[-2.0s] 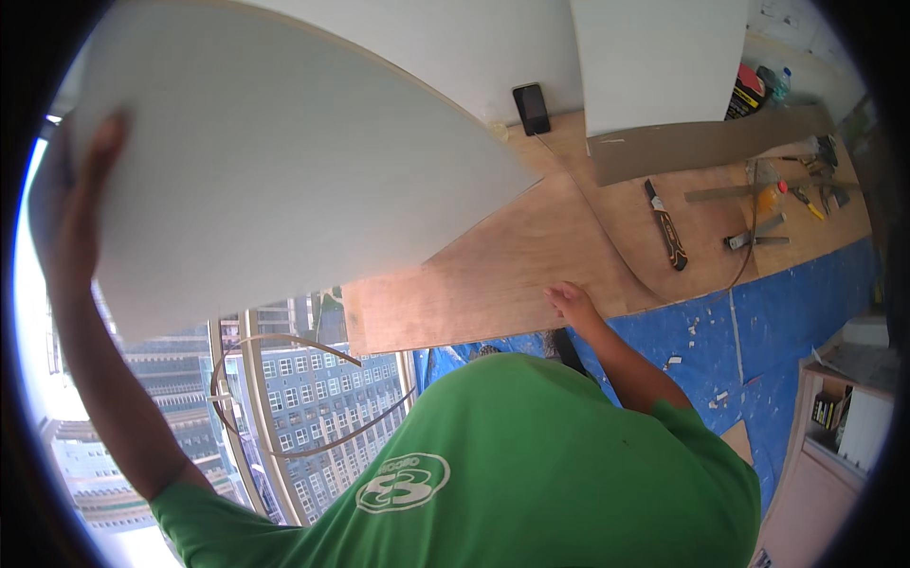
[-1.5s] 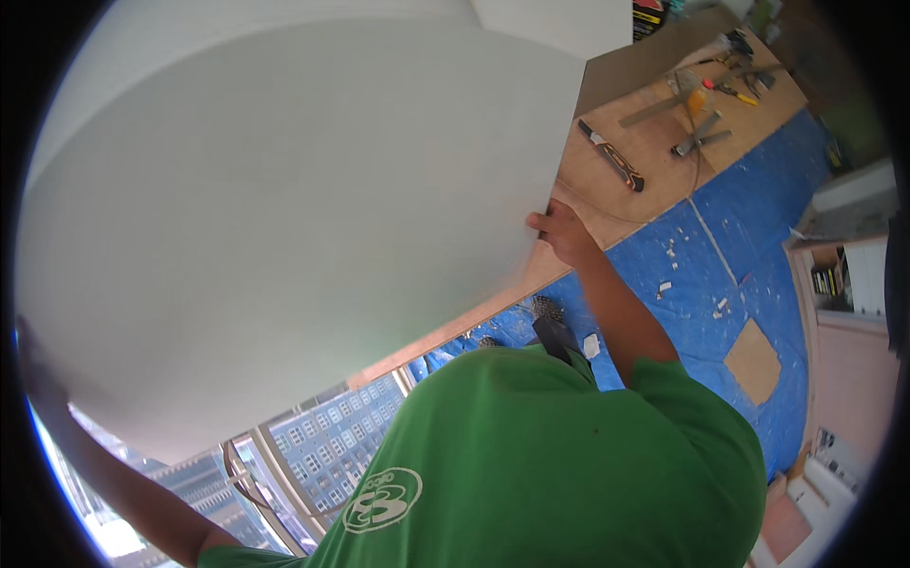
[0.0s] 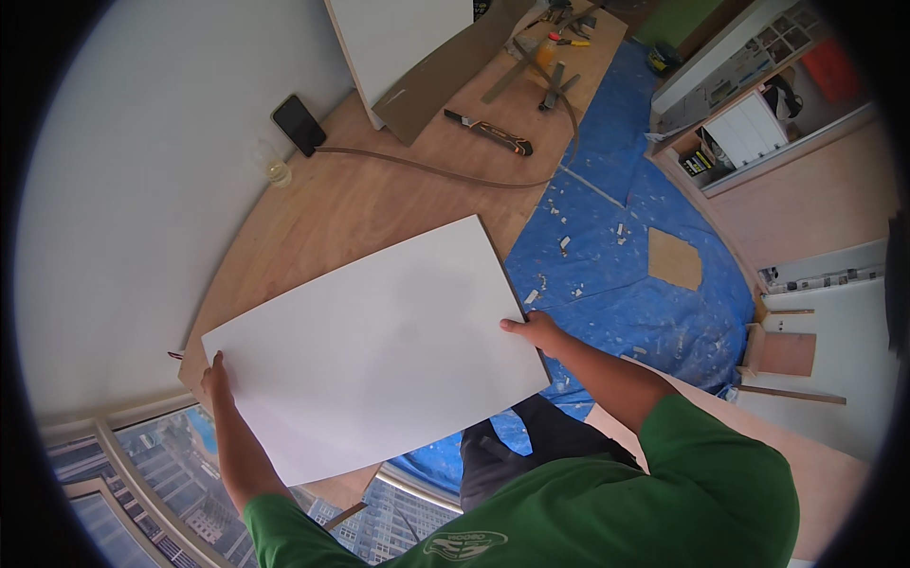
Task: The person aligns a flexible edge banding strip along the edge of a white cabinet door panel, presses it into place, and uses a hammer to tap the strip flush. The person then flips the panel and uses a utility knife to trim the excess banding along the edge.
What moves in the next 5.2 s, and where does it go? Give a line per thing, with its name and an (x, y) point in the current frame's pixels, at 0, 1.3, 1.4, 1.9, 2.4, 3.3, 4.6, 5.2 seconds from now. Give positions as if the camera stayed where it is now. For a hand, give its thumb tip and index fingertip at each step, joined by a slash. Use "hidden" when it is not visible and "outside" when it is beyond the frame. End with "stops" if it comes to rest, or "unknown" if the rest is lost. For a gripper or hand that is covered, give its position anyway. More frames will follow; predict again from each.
white cabinet door panel: (377, 348) (377, 345) (377, 345) (366, 363) (367, 353) (381, 393) (394, 392) (396, 348)
left hand: (219, 351)/(216, 368) (430, 401)/(399, 386) (484, 390)/(466, 372) (498, 386)/(511, 390) (446, 416)/(454, 397) (449, 468)/(454, 452) (432, 473)/(416, 472) (418, 439)/(406, 435)
right hand: (500, 324)/(513, 326) (632, 372)/(645, 380) (643, 369)/(654, 380) (678, 303)/(681, 308) (654, 277)/(655, 279) (461, 299)/(466, 278) (471, 310)/(490, 306) (498, 284)/(510, 270)

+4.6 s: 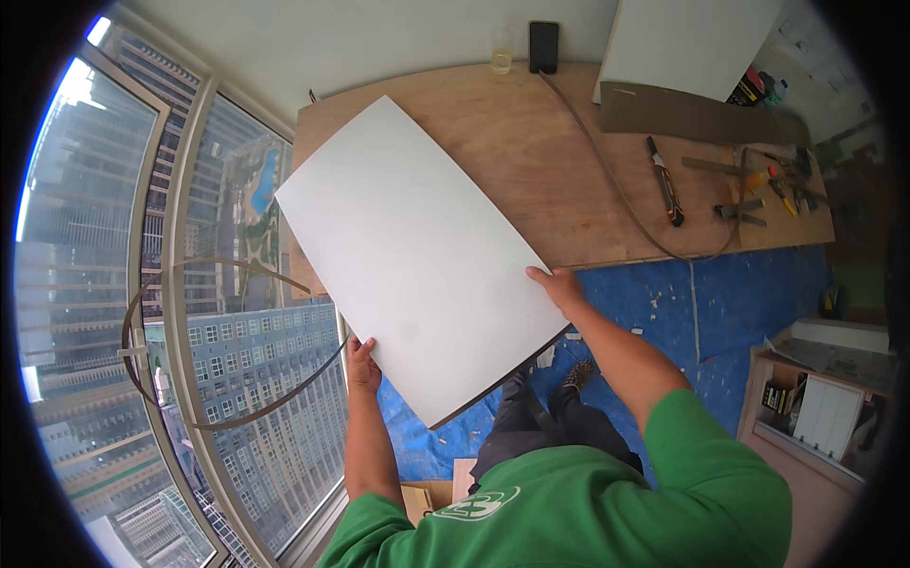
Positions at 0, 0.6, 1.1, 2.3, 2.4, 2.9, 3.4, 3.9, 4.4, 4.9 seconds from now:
white cabinet door panel: (419, 258) (454, 233) (455, 233) (458, 222) (458, 222) (458, 222) (458, 222) (463, 244) (464, 245) (465, 262)
claw hammer with teal handle: hidden hidden hidden (800, 202) (795, 199) (808, 201) (835, 215) (793, 316) (684, 350) (605, 412)
left hand: (372, 339)/(364, 328) (394, 310)/(391, 300) (389, 323)/(390, 325) (596, 376)/(590, 399) (605, 381)/(600, 402) (633, 349)/(629, 354) (612, 313)/(598, 326) (490, 233)/(480, 202) (494, 226)/(484, 196) (498, 223)/(486, 191)
right hand: (528, 272)/(542, 288) (563, 279)/(581, 282) (668, 392)/(675, 396) (786, 206)/(791, 204) (782, 204)/(786, 201) (809, 214)/(807, 210) (840, 235)/(832, 228) (784, 320)/(775, 318) (695, 351)/(669, 348) (601, 413)/(597, 401)

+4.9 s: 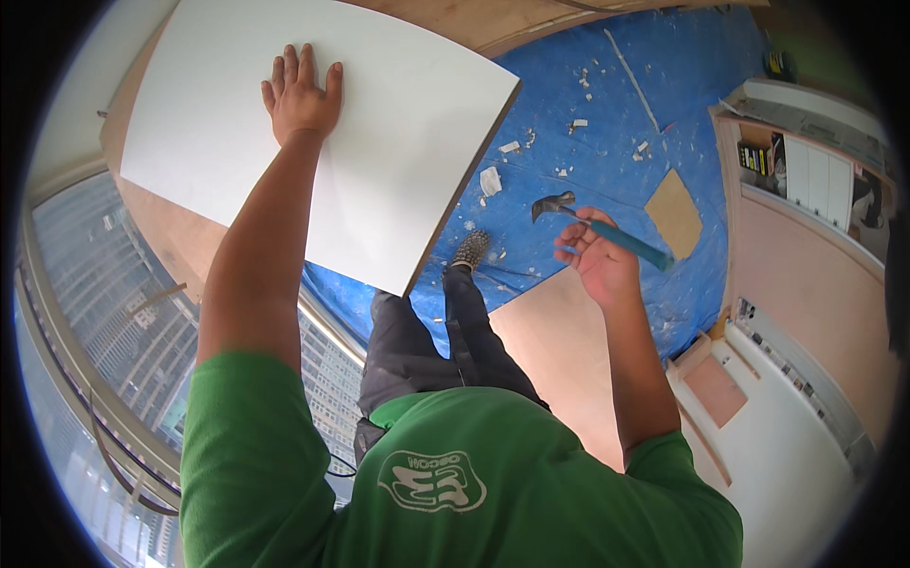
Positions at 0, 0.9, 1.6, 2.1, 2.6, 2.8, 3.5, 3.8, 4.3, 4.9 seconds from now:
white cabinet door panel: (320, 135) (337, 152) stops
claw hammer with teal handle: (594, 226) (526, 98) (501, 111) (461, 164) (444, 189) (441, 192) (407, 259) (397, 271) (388, 301) (384, 299)
right hand: (591, 229)/(577, 214) (531, 112)/(520, 123) (502, 124)/(493, 145) (465, 178)/(463, 198) (449, 201)/(454, 218) (445, 207)/(454, 227) (419, 264)/(436, 276) (407, 279)/(426, 288) (395, 307)/(413, 312) (395, 304)/(415, 310)

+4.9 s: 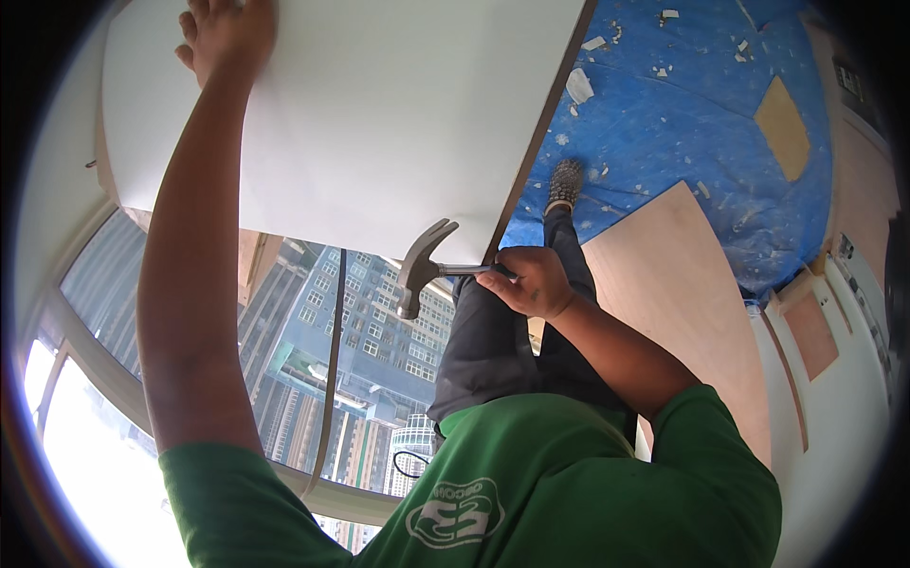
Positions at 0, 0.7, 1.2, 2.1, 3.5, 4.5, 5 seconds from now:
claw hammer with teal handle: (464, 270) (553, 48) (543, 32) outside outside (492, 201) (463, 278)
right hand: (479, 278)/(507, 276) (565, 68)/(576, 105) (561, 61)/(570, 101) outside/(572, 9) outside (505, 219)/(521, 227) (475, 286)/(503, 282)

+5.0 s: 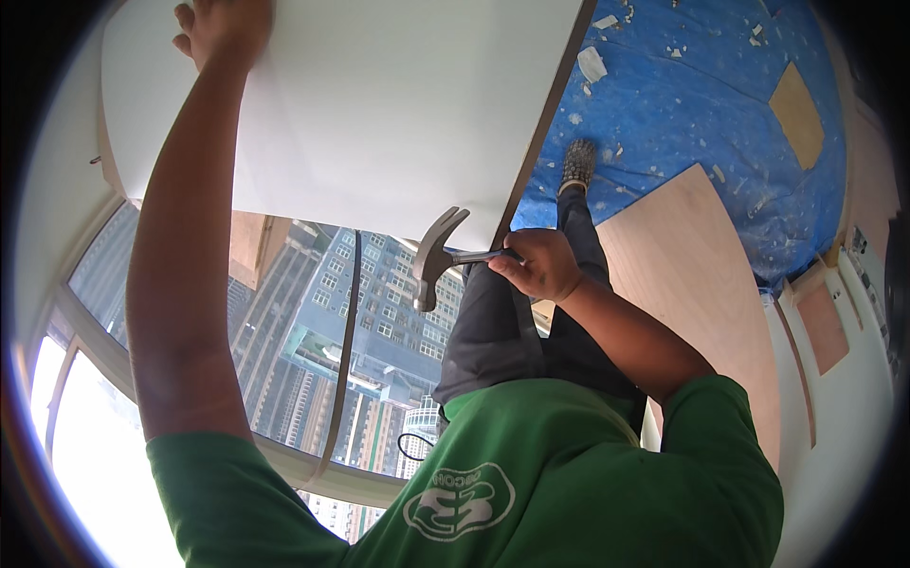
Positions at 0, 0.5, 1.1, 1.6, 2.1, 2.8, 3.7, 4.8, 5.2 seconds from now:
claw hammer with teal handle: (473, 257) (468, 251) outside outside outside outside (688, 6) (525, 276) (518, 293)
right hand: (486, 266)/(515, 261) (486, 259)/(523, 247) (579, 8)/(585, 57) outside outside outside (670, 23)/(643, 40) (515, 290)/(512, 285) (511, 294)/(512, 290)

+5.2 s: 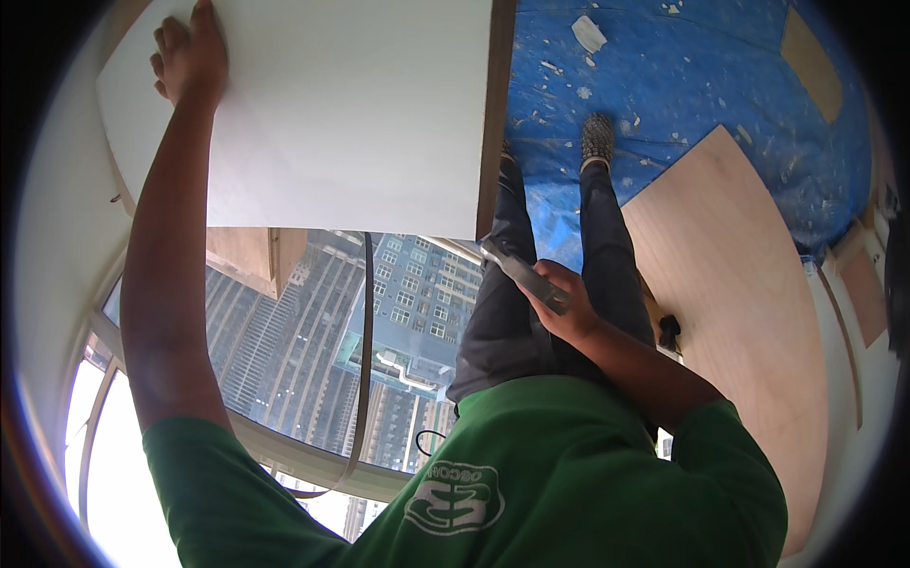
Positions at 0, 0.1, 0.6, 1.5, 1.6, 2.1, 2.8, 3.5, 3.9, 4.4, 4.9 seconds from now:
claw hammer with teal handle: (532, 280) (531, 269) (483, 231) (497, 17) outside outside outside outside outside (503, 3) outside
right hand: (524, 282)/(525, 277) (530, 284)/(531, 273) (486, 243)/(480, 234) (504, 27)/(505, 61) (506, 1)/(508, 39) outside outside outside outside (509, 4)/(520, 50) outside

